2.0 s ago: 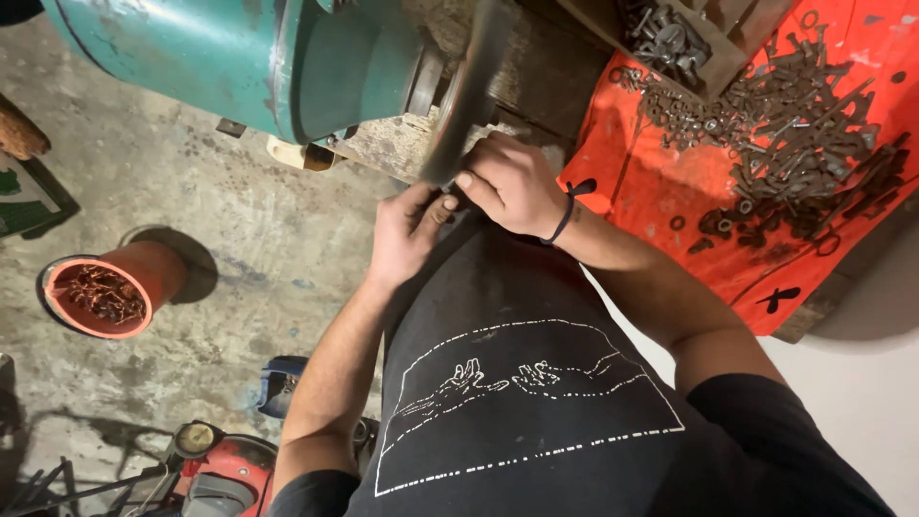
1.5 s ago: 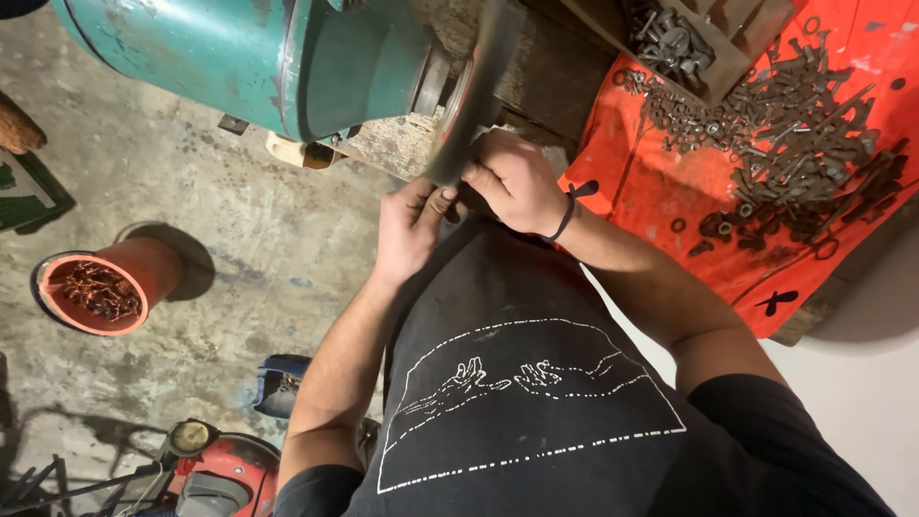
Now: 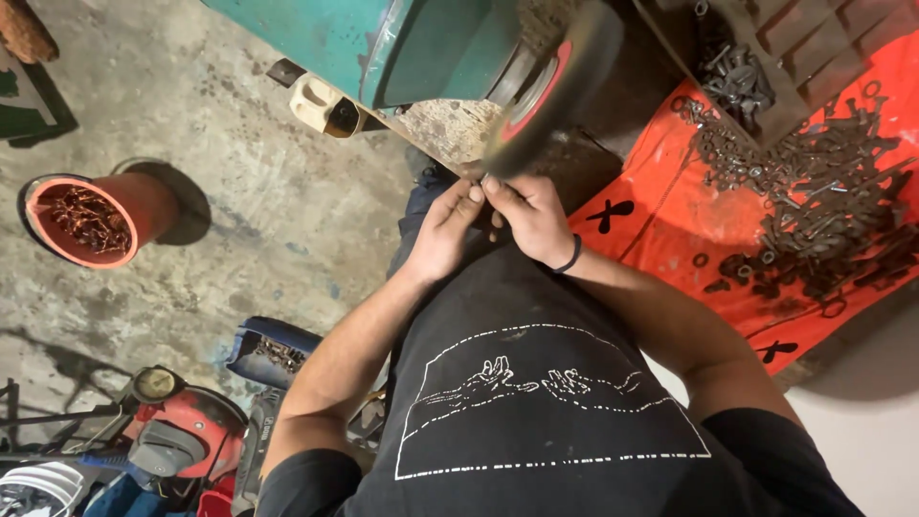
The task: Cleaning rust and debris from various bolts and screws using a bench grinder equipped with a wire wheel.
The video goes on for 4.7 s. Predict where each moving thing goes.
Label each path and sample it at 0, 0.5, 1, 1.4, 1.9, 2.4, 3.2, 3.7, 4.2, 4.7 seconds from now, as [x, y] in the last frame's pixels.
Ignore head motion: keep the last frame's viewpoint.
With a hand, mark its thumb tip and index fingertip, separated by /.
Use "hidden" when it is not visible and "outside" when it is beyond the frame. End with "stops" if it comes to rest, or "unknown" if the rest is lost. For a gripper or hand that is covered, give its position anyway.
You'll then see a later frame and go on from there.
small steel bolt: [480, 181] [478, 201] [355, 201] [314, 154] hidden hidden hidden hidden hidden hidden
short steel bolt: hidden hidden hidden hidden hidden hidden hidden [489, 168] [470, 164] [472, 159]
left hand: [477, 191]/[497, 194] [468, 203]/[491, 201] [353, 195]/[354, 192] [319, 155]/[315, 155] [344, 174]/[344, 168] [420, 195]/[421, 191] [489, 224]/[489, 203] [482, 179]/[492, 168] [460, 174]/[467, 161] [464, 166]/[470, 168]
right hand: [490, 182]/[472, 181] [474, 206]/[456, 194] [459, 208]/[452, 196] [459, 205]/[453, 192] [470, 199]/[463, 189] [575, 190]/[577, 173] [664, 128]/[672, 122] [499, 176]/[505, 162] [474, 174]/[483, 165] [482, 163]/[481, 151]

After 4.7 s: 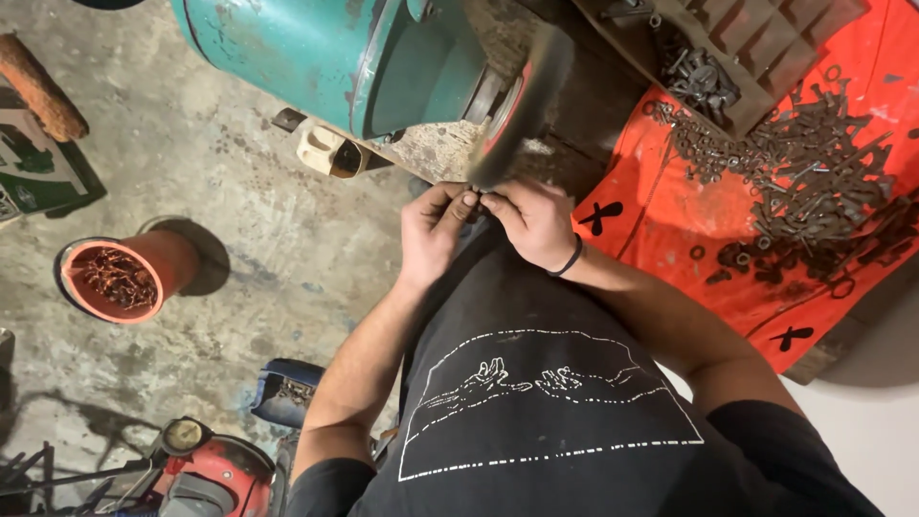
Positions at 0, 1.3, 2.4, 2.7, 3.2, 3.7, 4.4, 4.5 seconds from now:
right hand: [486, 194]/[484, 183] [488, 186]/[484, 204] [495, 181]/[487, 196] [493, 182]/[489, 193] [495, 178]/[490, 187] [497, 179]/[501, 205] [496, 185]/[500, 212] [489, 189]/[478, 203]

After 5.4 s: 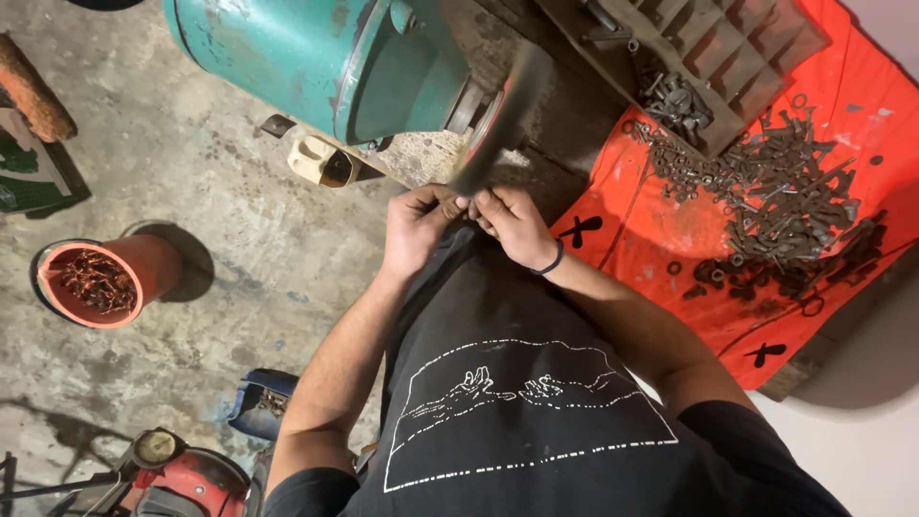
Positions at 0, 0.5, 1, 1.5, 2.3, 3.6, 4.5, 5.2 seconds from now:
short steel bolt: [470, 198] [463, 195] [471, 184] [466, 180] [470, 179] [471, 197] [465, 213] [464, 198]
left hand: [463, 199]/[463, 205] [454, 199]/[461, 193] [461, 195]/[465, 189] [458, 195]/[461, 189] [461, 193]/[456, 189] [457, 202]/[452, 207] [451, 223]/[448, 210] [452, 203]/[449, 198]
right hand: [481, 192]/[470, 210] [478, 192]/[465, 198] [485, 183]/[483, 197] [478, 187]/[468, 192] [482, 184]/[474, 188] [481, 202]/[472, 213] [471, 221]/[475, 206] [481, 201]/[480, 203]

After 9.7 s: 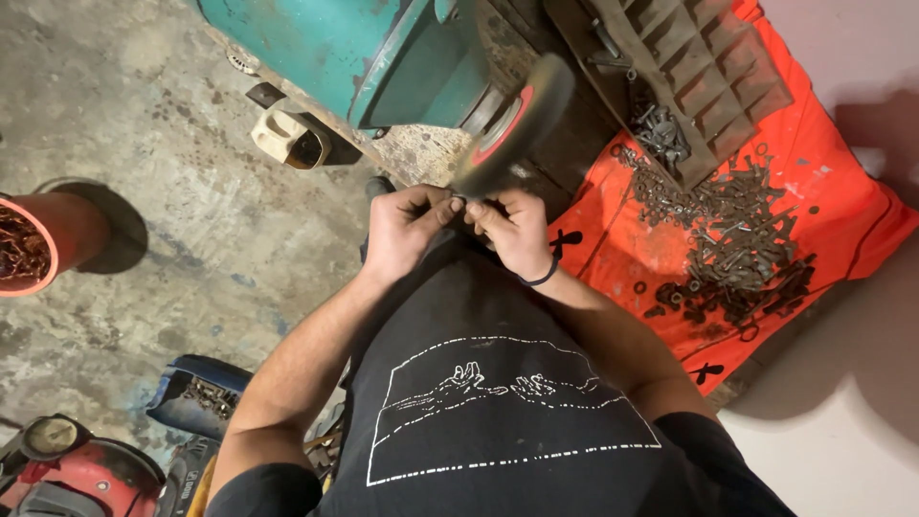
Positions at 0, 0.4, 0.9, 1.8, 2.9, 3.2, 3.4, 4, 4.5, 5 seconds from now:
left hand: [454, 203]/[450, 206] [462, 204]/[459, 206] [453, 209]/[453, 206] [450, 202]/[447, 209] [454, 202]/[454, 204] [457, 204]/[464, 203] [457, 203]/[464, 206] [458, 205]/[465, 210] [456, 204]/[464, 207] [455, 237]/[458, 223]
right hand: [471, 206]/[469, 209] [479, 206]/[482, 205] [473, 210]/[472, 207] [466, 207]/[463, 205] [471, 198]/[466, 198] [473, 205]/[459, 213] [470, 206]/[463, 217] [471, 207]/[459, 219] [468, 208]/[457, 215] [495, 203]/[504, 215]

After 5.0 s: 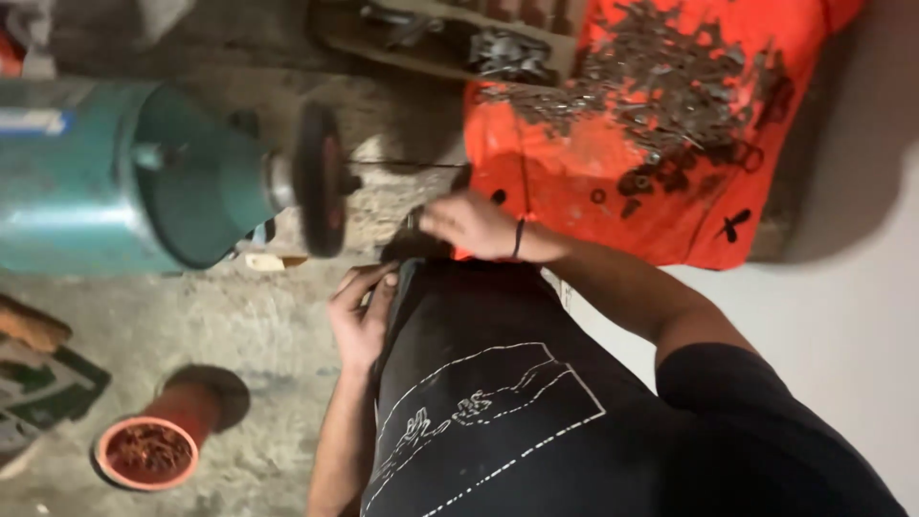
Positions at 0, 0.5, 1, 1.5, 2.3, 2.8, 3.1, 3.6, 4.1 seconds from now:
dark rusty bolt: hidden hidden hidden hidden hidden [494, 205] [442, 225] [421, 227] [416, 222]
left hand: [396, 277]/[394, 264] [426, 278]/[414, 293] [481, 253]/[480, 224] [502, 246]/[500, 225] [504, 250]/[501, 229] [472, 232]/[466, 211] [433, 239]/[436, 226] [413, 240]/[412, 233] [407, 231]/[407, 227]
right hand: [425, 224]/[443, 226] [533, 71]/[551, 101] [528, 156]/[528, 128] [535, 125]/[538, 109] [535, 110]/[551, 95] [500, 200]/[505, 189] [442, 233]/[441, 215] [431, 229]/[425, 227] [427, 219]/[429, 232]

